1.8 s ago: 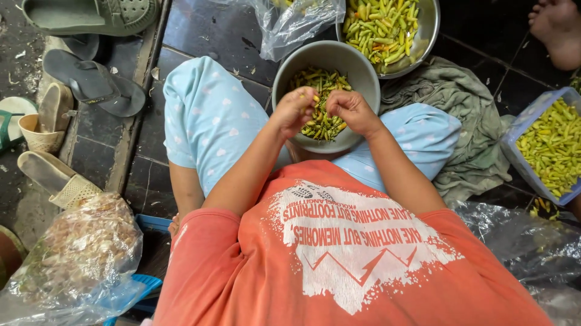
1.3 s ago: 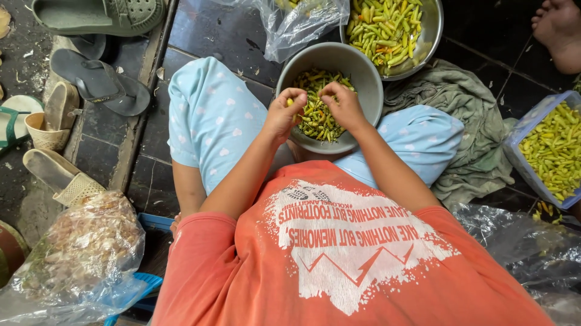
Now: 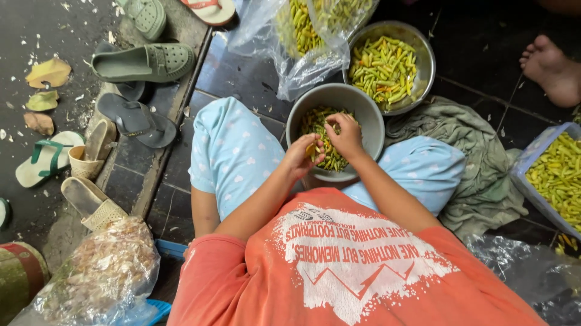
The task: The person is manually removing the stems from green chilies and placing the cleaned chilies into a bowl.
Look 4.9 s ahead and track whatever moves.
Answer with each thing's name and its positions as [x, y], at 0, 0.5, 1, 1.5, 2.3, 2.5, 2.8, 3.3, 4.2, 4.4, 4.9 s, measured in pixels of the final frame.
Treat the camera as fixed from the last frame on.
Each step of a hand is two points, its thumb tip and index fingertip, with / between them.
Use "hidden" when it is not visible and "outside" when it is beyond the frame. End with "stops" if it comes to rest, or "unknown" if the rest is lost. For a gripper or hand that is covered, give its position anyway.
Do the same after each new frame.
handful of green chilies: [313, 149] [323, 149] [317, 137] [302, 148] [319, 155] [317, 156] [299, 146] [313, 146] [315, 144] [315, 138] [294, 137]
left hand: [315, 134]/[319, 135] [331, 131]/[329, 134] [323, 129]/[324, 116] [307, 135]/[308, 133] [334, 155]/[333, 155] [329, 159]/[330, 158] [306, 135]/[311, 134] [321, 141]/[321, 140] [319, 131]/[322, 132] [327, 133]/[326, 132] [297, 120]/[301, 126]
right hand: [325, 125]/[327, 121] [337, 133]/[338, 134] [340, 144]/[334, 138] [321, 119]/[322, 115] [332, 149]/[335, 148] [330, 147]/[330, 152] [313, 128]/[315, 119] [325, 145]/[328, 148] [325, 123]/[326, 122] [329, 128]/[329, 132] [316, 129]/[316, 124]

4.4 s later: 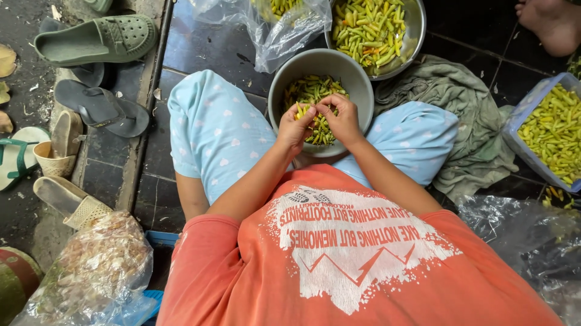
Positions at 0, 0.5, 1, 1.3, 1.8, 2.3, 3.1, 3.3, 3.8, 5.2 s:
handful of green chilies: [301, 114] [278, 116] [305, 109] [298, 100] [288, 107] [295, 99] [261, 109] [268, 117] [292, 110] [283, 112]
left hand: [314, 107]/[313, 106] [280, 96]/[285, 102] [311, 91]/[314, 94] [315, 97]/[313, 95] [302, 101]/[303, 97] [308, 92]/[307, 90] [256, 87]/[263, 95] [265, 97]/[269, 97] [288, 88]/[295, 94] [275, 86]/[286, 94]
right hand: [315, 102]/[315, 106] [302, 103]/[301, 97] [315, 89]/[317, 85] [320, 86]/[319, 91] [316, 95]/[320, 92] [313, 99]/[318, 96] [284, 121]/[287, 113] [289, 114]/[289, 107] [318, 81]/[319, 78] [306, 99]/[309, 96]

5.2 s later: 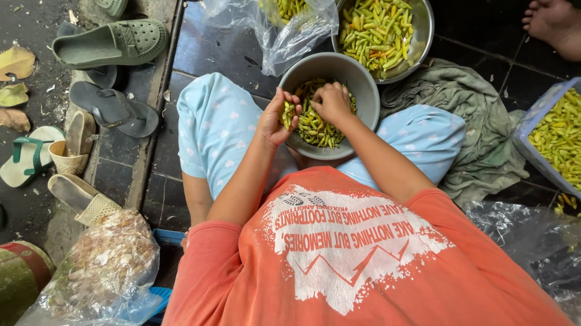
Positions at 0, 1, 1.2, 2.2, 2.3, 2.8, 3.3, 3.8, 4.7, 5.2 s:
handful of green chilies: [289, 114] [356, 61] hidden hidden hidden hidden hidden hidden hidden hidden
handful of yellow-green chilies: hidden hidden hidden [320, 119] [320, 119] [323, 108] [309, 110] [310, 105] [306, 115] [306, 102]
left hand: [282, 88]/[292, 96] [364, 37]/[366, 41] outside [326, 112]/[320, 102] [325, 109]/[323, 101] [324, 111]/[328, 86] [312, 105]/[314, 104] [322, 101]/[321, 96] [311, 99]/[312, 98] [314, 98]/[316, 102]
right hand: [312, 101]/[315, 98] [335, 120]/[335, 106] [337, 122]/[337, 112] [336, 109]/[330, 102] [336, 108]/[330, 103] [324, 106]/[328, 97] [329, 106]/[326, 102] [320, 101]/[326, 99] [323, 98]/[326, 92] [329, 95]/[326, 92]

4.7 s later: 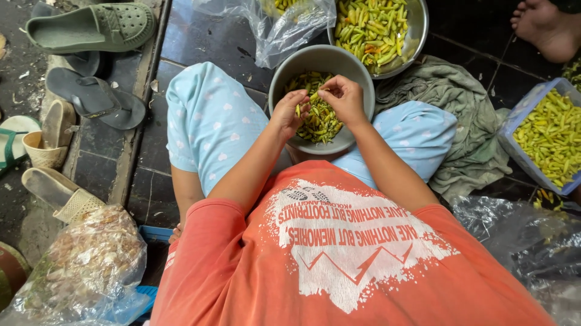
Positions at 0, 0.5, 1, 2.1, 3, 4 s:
handful of yellow-green chilies: [299, 109] [300, 96] [297, 108] [303, 94] [280, 88] [286, 110]
left hand: [304, 93]/[305, 92] [308, 92]/[309, 95] [296, 91]/[310, 89] [310, 93]/[322, 88] [285, 84]/[291, 82] [288, 91]/[291, 91]
right hand: [318, 92]/[321, 86] [323, 89]/[320, 86] [310, 81]/[314, 81] [330, 92]/[336, 90] [302, 118]/[290, 103] [321, 98]/[323, 91]

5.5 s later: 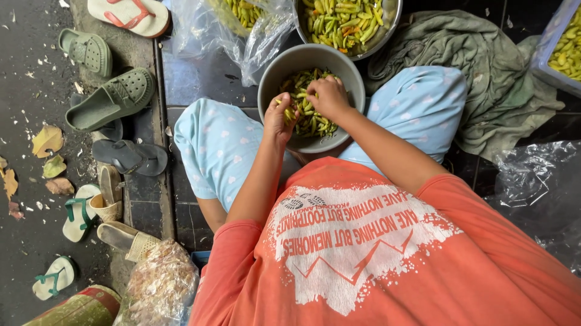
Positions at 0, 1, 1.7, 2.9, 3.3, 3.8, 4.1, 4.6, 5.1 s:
handful of yellow-green chilies: [288, 112] [287, 112] [293, 105] [281, 106] [296, 116] [290, 113] [291, 116] [297, 111] [272, 100]
left hand: [288, 94]/[287, 93] [287, 95]/[289, 94] [303, 100]/[303, 97] [274, 87]/[282, 91] [294, 98]/[299, 95] [284, 95]/[290, 94] [288, 99]/[292, 97] [292, 93]/[298, 93] [272, 86]/[280, 75]
right hand: [305, 97]/[309, 93] [314, 95]/[315, 91] [303, 88]/[304, 91] [305, 97]/[300, 94] [299, 89]/[304, 85] [304, 92]/[302, 89] [303, 94]/[299, 83] [291, 94]/[296, 90] [295, 102]/[299, 94]

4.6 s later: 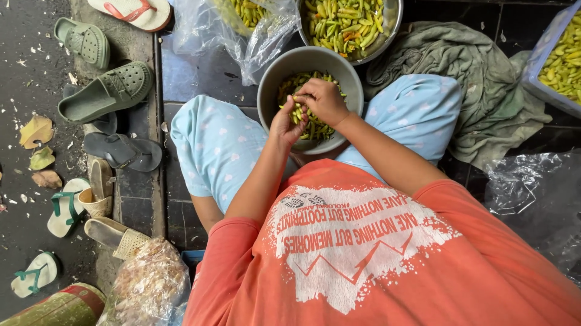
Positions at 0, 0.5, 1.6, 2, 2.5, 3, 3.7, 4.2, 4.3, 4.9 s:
handful of yellow-green chilies: [297, 113] [274, 101] [283, 106] [296, 117] [293, 107] [285, 109] [299, 109] [301, 111] [302, 115] [305, 112]
left hand: [293, 96]/[299, 96] [274, 87]/[283, 77] [278, 86]/[284, 83] [295, 97]/[297, 98] [299, 90]/[302, 91] [284, 90]/[289, 99] [304, 101]/[308, 98] [300, 98]/[305, 95] [304, 98]/[308, 96] [311, 105]/[314, 105]
right hand: [293, 95]/[298, 92] [296, 104]/[300, 96] [300, 117]/[302, 114] [310, 88]/[310, 79] [306, 88]/[308, 90] [309, 117]/[311, 115] [311, 91]/[313, 89] [314, 86]/[316, 85] [310, 87]/[313, 85] [315, 96]/[321, 98]

